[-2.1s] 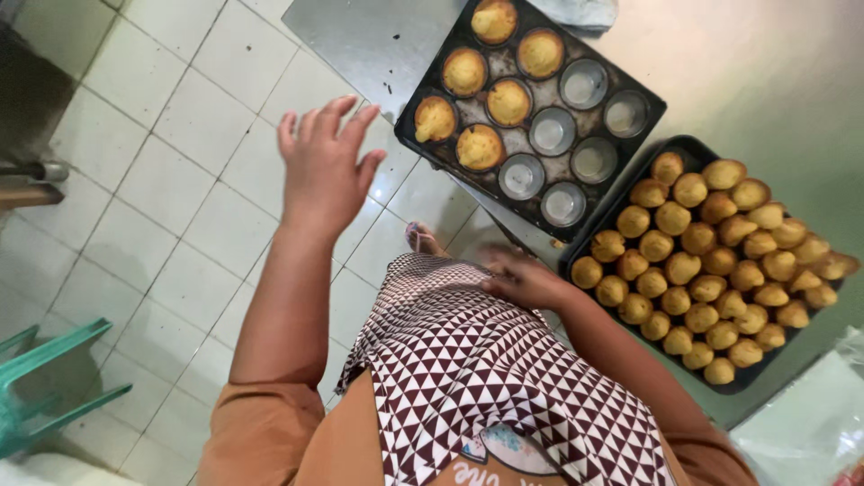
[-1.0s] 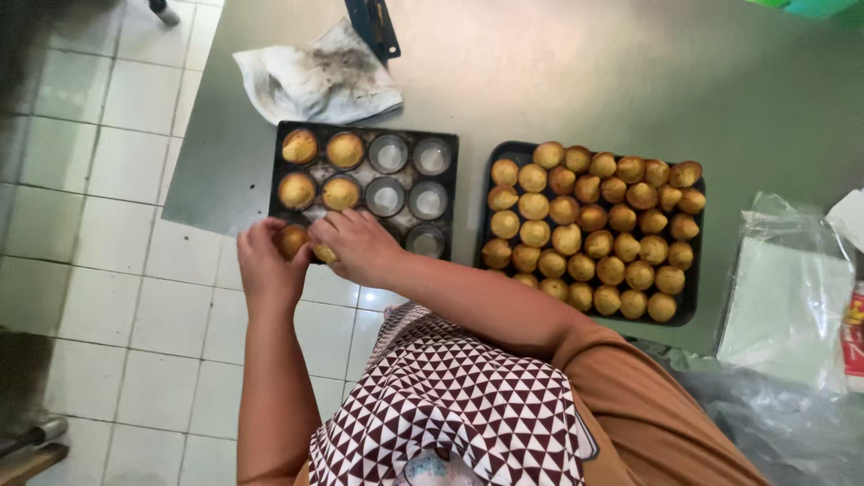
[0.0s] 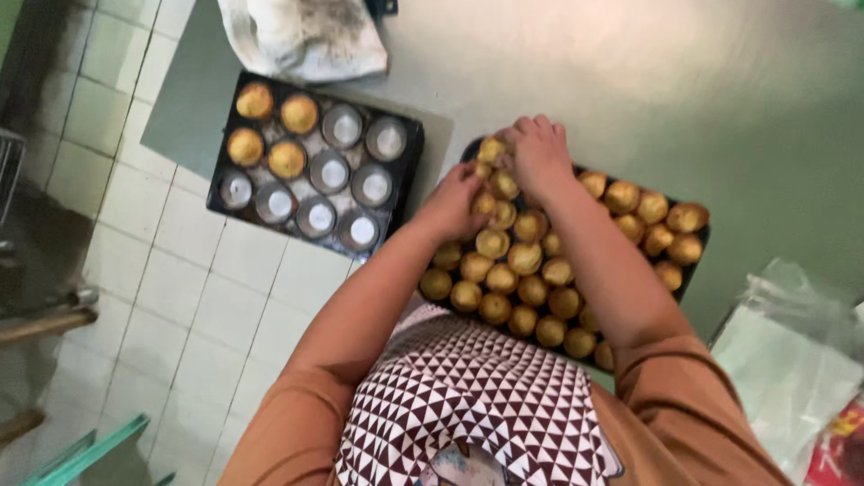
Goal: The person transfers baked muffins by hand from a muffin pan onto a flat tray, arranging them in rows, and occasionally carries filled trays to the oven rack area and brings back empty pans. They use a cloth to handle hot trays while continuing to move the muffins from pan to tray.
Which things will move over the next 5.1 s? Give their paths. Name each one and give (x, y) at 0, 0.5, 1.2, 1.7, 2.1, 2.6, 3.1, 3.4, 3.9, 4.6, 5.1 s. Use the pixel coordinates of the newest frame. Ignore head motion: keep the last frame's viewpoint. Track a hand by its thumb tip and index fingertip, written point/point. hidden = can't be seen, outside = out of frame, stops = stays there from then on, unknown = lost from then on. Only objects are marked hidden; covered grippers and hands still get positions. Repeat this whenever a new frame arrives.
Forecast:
golden muffin: (244, 146) (244, 146) (258, 146) (226, 155) (465, 303) hidden hidden hidden hidden hidden hidden
golden muffin: (286, 158) (286, 158) (286, 158) (300, 169) (550, 315) (534, 302) hidden hidden hidden hidden hidden
golden muffin: (254, 101) (254, 101) (254, 101) (254, 101) (254, 101) (254, 101) (254, 101) (254, 101) (254, 101) (276, 98) (404, 255)
left hand: (495, 219)/(491, 179) (463, 298)/(473, 271) (305, 156)/(281, 130) (262, 163)/(239, 137) (473, 310)/(487, 281) (479, 292)/(501, 270) (475, 294)/(488, 258) (457, 292)/(474, 253) (478, 296)/(502, 275) (297, 108)/(280, 87) (414, 258)/(413, 228)
right hand: (496, 159)/(494, 134) (530, 199)/(535, 168) (328, 124)/(333, 93) (324, 184)/(342, 156) (547, 306)/(581, 297) (498, 294)/(524, 268) (519, 313)/(541, 280) (491, 305)/(501, 271) (511, 307)/(528, 284) (525, 269)/(540, 252) (420, 266)/(445, 234)

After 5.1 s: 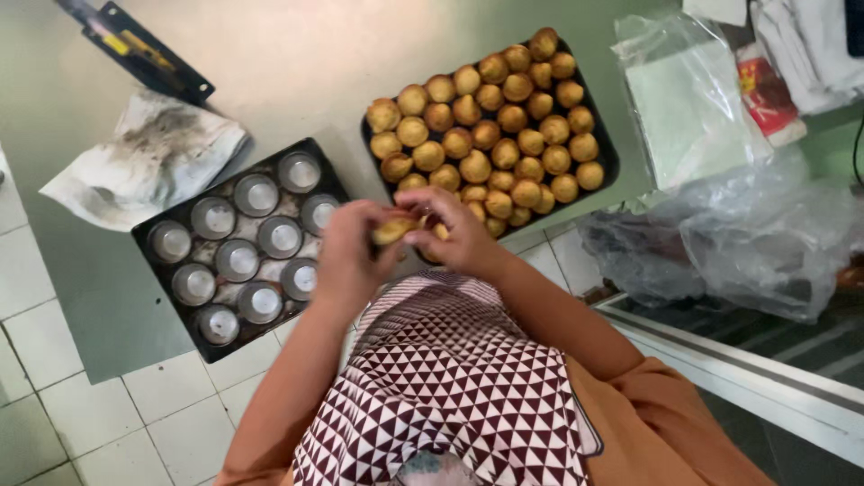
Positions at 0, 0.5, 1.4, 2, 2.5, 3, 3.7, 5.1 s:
stained white cloth: (146, 162) (146, 162) (181, 123) outside outside outside outside outside
black twelve-cup muffin pan: hidden hidden hidden outside outside outside outside (63, 324)
left hand: (401, 238)/(378, 213) (422, 252)/(405, 223) outside outside outside outside outside outside
right hand: (410, 239)/(405, 200) (564, 164)/(568, 154) (133, 199)/(141, 173) outside outside outside outside (211, 450)/(220, 421)

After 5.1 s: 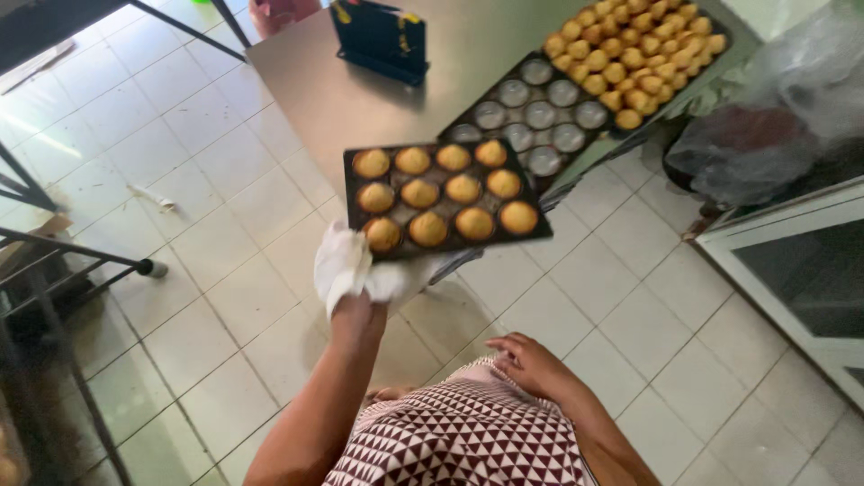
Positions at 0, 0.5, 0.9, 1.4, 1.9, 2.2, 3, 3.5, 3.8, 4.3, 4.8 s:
stained white cloth: (358, 270) (482, 214) (392, 191) (360, 134) (389, 118) stops
black twelve-cup muffin pan: (443, 194) (523, 120) (536, 122) stops
golden muffin: (518, 217) (571, 110) (575, 116) (586, 132) hidden hidden hidden hidden hidden hidden hidden
golden muffin: (504, 184) (559, 88) (565, 91) (565, 91) (566, 100) (733, 40) (744, 20) (718, 35) hidden hidden hidden
golden muffin: (474, 224) (563, 129) (571, 135) (571, 135) (571, 135) (571, 135) (571, 135) (571, 135) (571, 135) (575, 135) (574, 102)
golden muffin: (428, 229) (537, 152) (547, 159) (547, 159) (547, 159) (547, 159) (547, 159) (547, 159) (547, 159) (553, 156) (571, 140)
golden muffin: (463, 189) (534, 108) (544, 112) (544, 112) (544, 112) (544, 112) (544, 112) (544, 112) (544, 112) (544, 112) (555, 115)
golden muffin: (491, 154) (531, 69) (540, 69) stops
golden muffin: (454, 157) (508, 88) (518, 89) stops
golden muffin: (420, 193) (509, 129) (522, 135) stops
golden muffin: (412, 161) (482, 107) (494, 111) stops
golden muffin: (371, 163) (457, 125) (471, 132) stops
golden muffin: (382, 234) (512, 173) (524, 182) stops
golden muffin: (377, 197) (484, 151) (499, 157) stops
left hand: (342, 264)/(347, 247) (468, 188)/(478, 185) (397, 171)/(393, 190) (347, 124)/(349, 120) (466, 134)/(456, 112) (597, 93)/(606, 69) (694, 65)/(699, 54) (704, 80)/(713, 57) (633, 119)/(634, 92) (555, 177)/(532, 168) (567, 165)/(545, 147)
right hand: (497, 364)/(489, 345) (669, 351)/(662, 333) (659, 274)/(650, 263) (582, 141)/(586, 114) (559, 131)/(564, 106) (712, 60)/(728, 36) (714, 46)/(719, 17) (701, 62)/(694, 41) (694, 38)/(692, 28) (574, 160)/(558, 144) (553, 135)/(545, 110)

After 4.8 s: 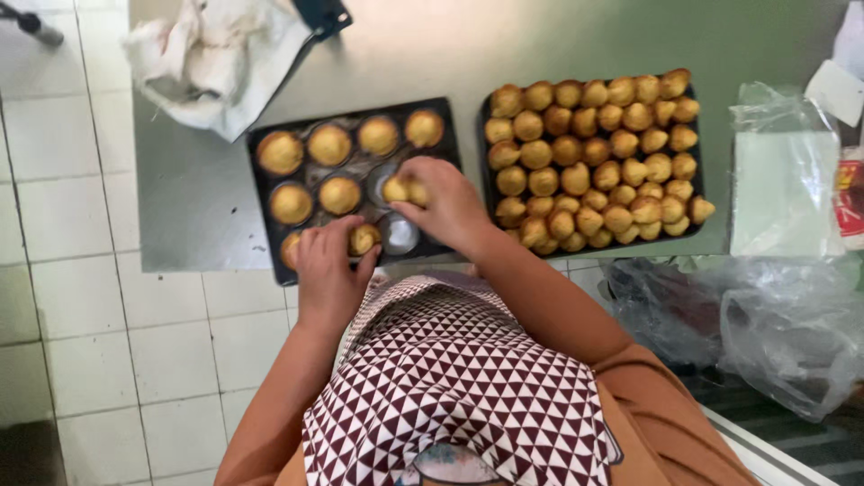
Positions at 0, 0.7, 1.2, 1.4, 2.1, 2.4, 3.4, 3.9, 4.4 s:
golden muffin: (363, 240) (561, 192) (548, 193) hidden hidden hidden hidden hidden hidden
golden muffin: (396, 190) (602, 180) (572, 194) hidden hidden hidden hidden hidden hidden
golden muffin: (424, 128) (424, 128) (424, 128) (424, 128) (455, 114) hidden hidden hidden hidden
golden muffin: (378, 136) (378, 136) (378, 136) (378, 136) (390, 131) (340, 102) hidden hidden hidden
golden muffin: (340, 196) (340, 196) (340, 196) (340, 196) (342, 195) (342, 195) (627, 189) (681, 173) (660, 184)
left hand: (380, 250)/(362, 218) (532, 216)/(535, 181) (533, 208)/(543, 187) (520, 193)/(523, 161) (402, 140)/(393, 116) (366, 110)/(343, 80) (594, 209)/(599, 177) (614, 209)/(620, 189) (607, 202)/(622, 175)
right hand: (400, 204)/(408, 172) (579, 200)/(580, 167) (563, 212)/(563, 188) (571, 170)/(574, 146) (458, 131)/(456, 105) (385, 202)/(375, 177) (607, 206)/(614, 187) (639, 187)/(655, 166) (630, 192)/(646, 172)

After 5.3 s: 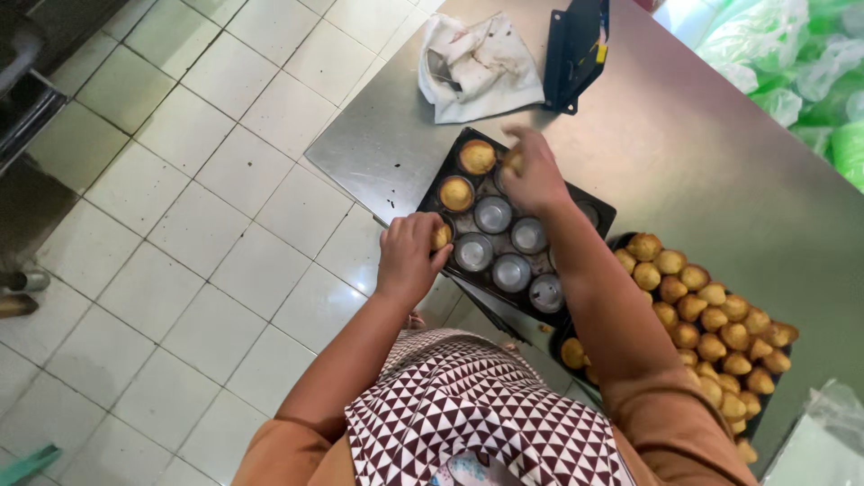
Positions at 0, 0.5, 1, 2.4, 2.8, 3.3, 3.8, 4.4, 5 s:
golden muffin: (513, 162) (583, 226) hidden hidden hidden hidden hidden hidden hidden
golden muffin: (477, 157) (566, 211) (731, 413) hidden hidden hidden hidden hidden hidden
golden muffin: (440, 236) (429, 236) (680, 365) hidden hidden hidden hidden hidden hidden
golden muffin: (456, 194) (456, 194) (456, 194) (456, 194) (461, 190) (635, 318) (623, 314) hidden hidden
left hand: (449, 248)/(437, 223) (427, 245)/(410, 218) (628, 364)/(672, 351) (599, 304)/(615, 277) (454, 200)/(446, 177) (604, 328)/(630, 304) (606, 302)/(609, 293) (617, 326)/(640, 317) (330, 273)/(342, 256)
right hand: (507, 169)/(507, 132) (546, 226)/(572, 202) (708, 410)/(731, 409) (617, 308)/(633, 290) (585, 294)/(597, 276) (609, 327)/(632, 305) (643, 333)/(668, 314) (641, 337)/(646, 329) (451, 99)/(461, 73)

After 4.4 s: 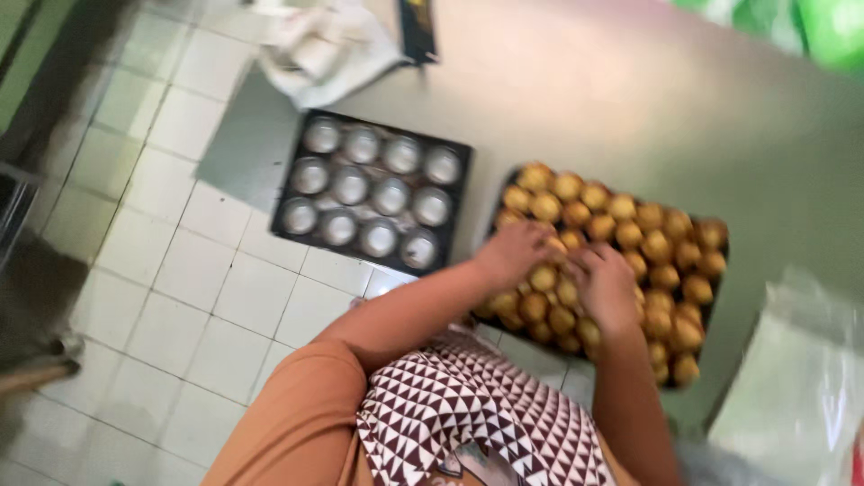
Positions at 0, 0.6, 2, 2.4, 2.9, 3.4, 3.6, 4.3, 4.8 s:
stained white cloth: (328, 51) (314, 45) outside outside outside outside outside outside (266, 128)
black twelve-cup muffin pan: hidden hidden hidden hidden hidden outside outside outside (336, 144)
left hand: (540, 263)/(560, 248) (217, 278)/(219, 260) outside outside outside outside outside outside/(6, 47) (266, 141)/(280, 130)
right hand: (568, 268)/(571, 259) (306, 85)/(310, 58) outside outside outside outside outside (164, 112)/(175, 110) (243, 269)/(257, 258)

